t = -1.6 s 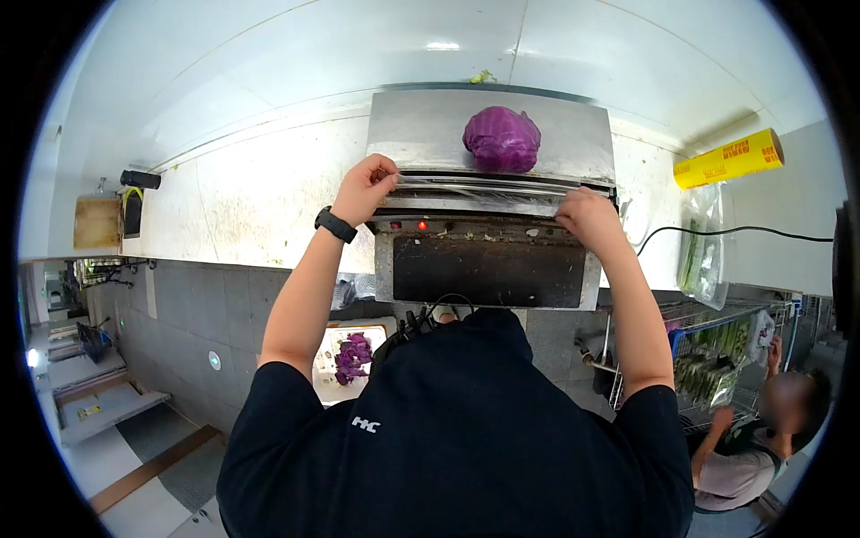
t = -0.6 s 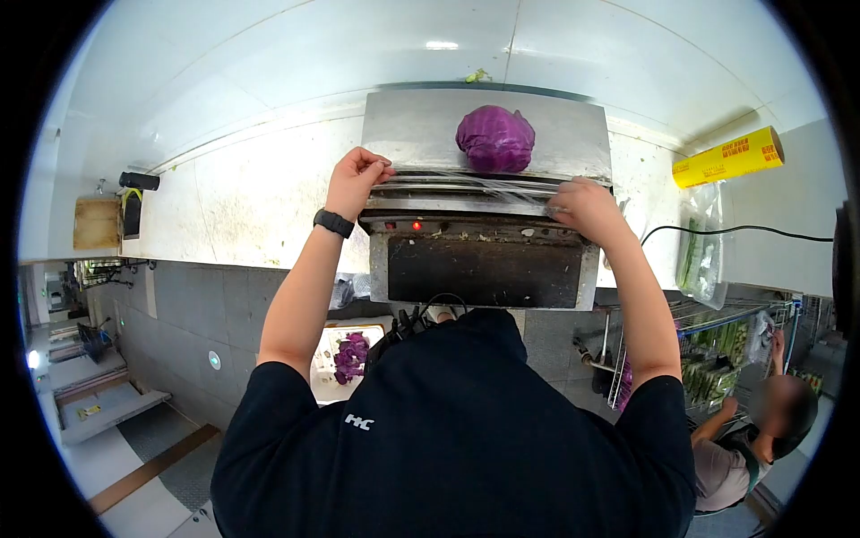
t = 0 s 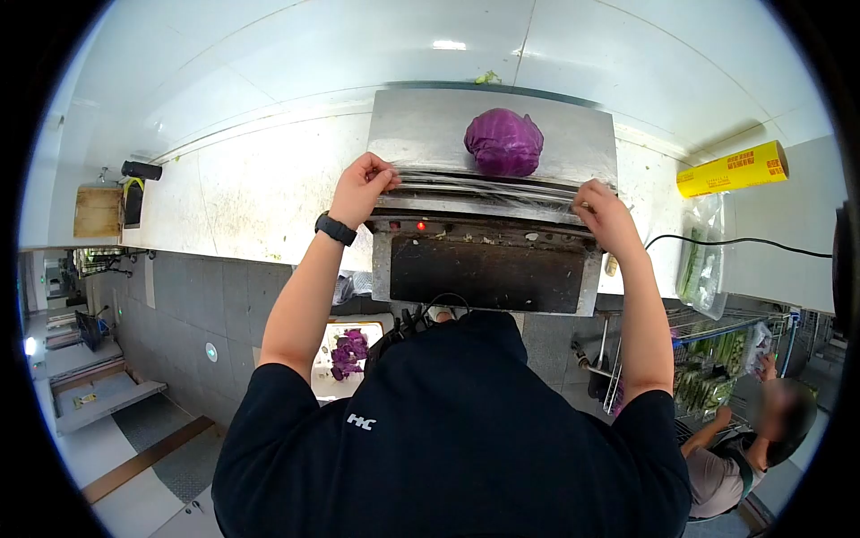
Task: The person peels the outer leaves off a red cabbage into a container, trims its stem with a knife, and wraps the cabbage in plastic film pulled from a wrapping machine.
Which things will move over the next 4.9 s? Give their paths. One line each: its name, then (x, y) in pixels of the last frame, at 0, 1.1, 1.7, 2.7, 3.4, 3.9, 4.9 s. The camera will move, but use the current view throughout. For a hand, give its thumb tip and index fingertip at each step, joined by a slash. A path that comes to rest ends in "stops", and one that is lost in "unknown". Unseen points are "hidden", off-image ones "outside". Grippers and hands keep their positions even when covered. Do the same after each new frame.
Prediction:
clear plastic film: (486, 190) (481, 191) (482, 194) (486, 200) (488, 257) (507, 73) (504, 136)
left hand: (388, 167)/(391, 166) (388, 166)/(389, 166) (405, 181)/(401, 179) (405, 198)/(403, 193) (366, 261)/(363, 255) (405, 15)/(398, 19) (507, 117)/(509, 104)
right hand: (577, 205)/(578, 202) (570, 211)/(570, 207) (560, 214)/(557, 199) (572, 208)/(572, 201) (620, 300)/(624, 294) (631, 51)/(628, 55) (513, 118)/(520, 96)

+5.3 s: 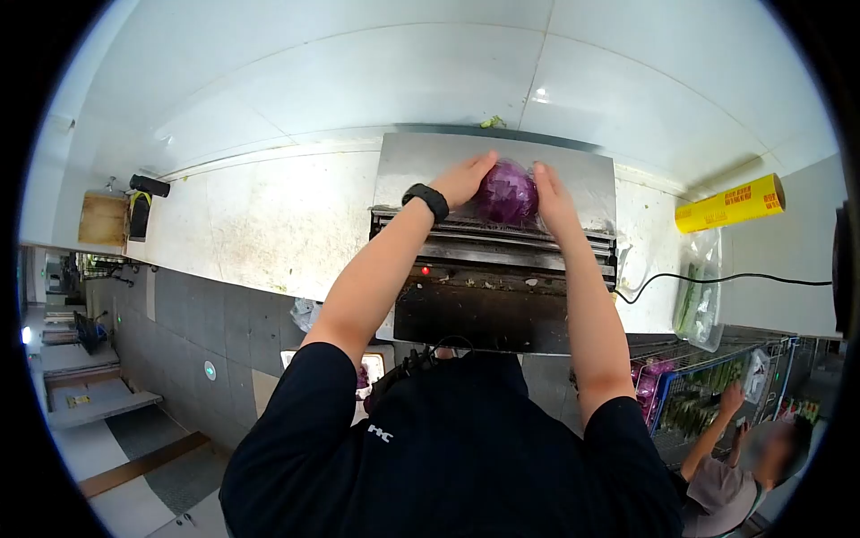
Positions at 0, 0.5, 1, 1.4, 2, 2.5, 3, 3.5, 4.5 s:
red cabbage: (508, 192) (501, 191) (488, 276) (491, 297) (476, 316) (424, 363) (432, 363) (538, 421) (553, 465)
clear plastic film: (508, 195) (501, 196) (487, 270) (490, 286) (482, 303) (418, 361) (391, 383) (525, 452) (567, 499)
left hand: (490, 150)/(495, 156) (496, 156)/(484, 163) (482, 324)/(460, 236) (481, 335)/(465, 260) (474, 352)/(460, 278) (416, 396)/(395, 336) (348, 371)/(349, 371) (462, 500)/(484, 485) (537, 470)/(578, 453)
right hand: (538, 163)/(534, 162) (494, 220)/(509, 156) (482, 312)/(509, 241) (483, 334)/(510, 268) (473, 348)/(495, 287) (418, 389)/(432, 334) (435, 390)/(412, 348) (557, 502)/(553, 412) (543, 523)/(611, 509)

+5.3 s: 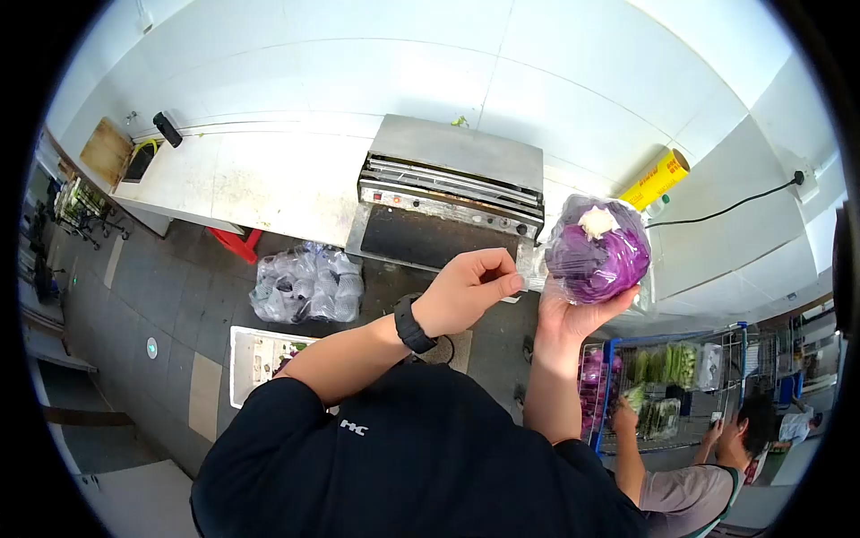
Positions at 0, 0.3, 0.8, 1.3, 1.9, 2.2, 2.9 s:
red cabbage: (599, 253) (577, 257) (532, 247) (501, 235) (284, 271) (257, 288) (202, 271)
clear plastic film: (591, 250) (570, 254) (535, 241) (501, 232) (282, 269) (256, 288) (201, 273)
left hand: (522, 280)/(512, 286) (521, 259)/(519, 261) (511, 249)/(520, 194) (441, 183)/(482, 167) (231, 258)/(250, 236) (218, 285)/(232, 263) (175, 273)/(196, 254)
right hand: (642, 288)/(617, 230) (628, 282)/(585, 226) (578, 263)/(536, 217) (554, 251)/(518, 213) (322, 317)/(321, 226) (264, 324)/(264, 246) (209, 295)/(186, 239)

